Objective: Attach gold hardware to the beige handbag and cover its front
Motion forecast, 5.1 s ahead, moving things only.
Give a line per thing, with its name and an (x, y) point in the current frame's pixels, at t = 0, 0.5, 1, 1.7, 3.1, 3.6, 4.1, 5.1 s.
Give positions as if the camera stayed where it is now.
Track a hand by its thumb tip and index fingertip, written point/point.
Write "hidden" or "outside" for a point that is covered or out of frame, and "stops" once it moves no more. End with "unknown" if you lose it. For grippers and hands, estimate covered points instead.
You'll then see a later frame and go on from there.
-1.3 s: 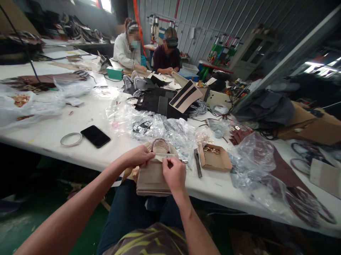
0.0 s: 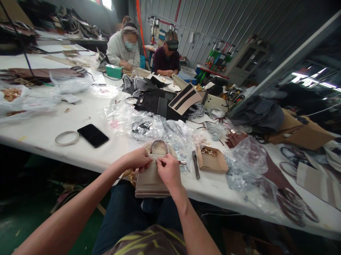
long tape strip with yellowish backing: (128, 174) (131, 178) (120, 171) (132, 166) (150, 196) (150, 196) (151, 192) (131, 181)
left hand: (153, 161)/(147, 169) (156, 161)/(149, 169) (130, 139)/(124, 154) (134, 167)/(137, 171) (152, 174)/(153, 182) (152, 173)/(154, 181) (155, 176)/(155, 184) (137, 181)/(140, 188)
right hand: (159, 160)/(156, 163) (159, 159)/(157, 164) (158, 160)/(156, 160) (159, 171)/(158, 163) (148, 158)/(145, 161) (148, 158)/(147, 149) (147, 162)/(143, 163) (154, 159)/(151, 166)

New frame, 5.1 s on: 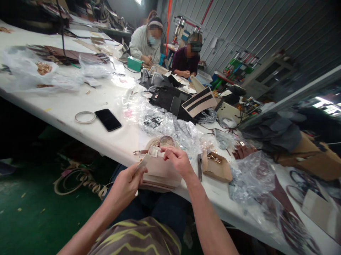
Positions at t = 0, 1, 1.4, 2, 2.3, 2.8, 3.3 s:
long tape strip with yellowish backing: (141, 167) (150, 187) (176, 194) (178, 193) (176, 194) (151, 192) (144, 166)
left hand: (147, 168)/(148, 176) (188, 174)/(186, 185) (187, 167)/(184, 177) (183, 170)/(185, 176) (186, 171)/(185, 177) (192, 184)/(190, 193) (153, 162)/(146, 167)
right hand: (167, 152)/(161, 158) (189, 162)/(186, 165) (183, 157)/(180, 159) (182, 159)/(178, 160) (181, 161)/(178, 163) (179, 159)/(180, 166) (180, 151)/(181, 154)

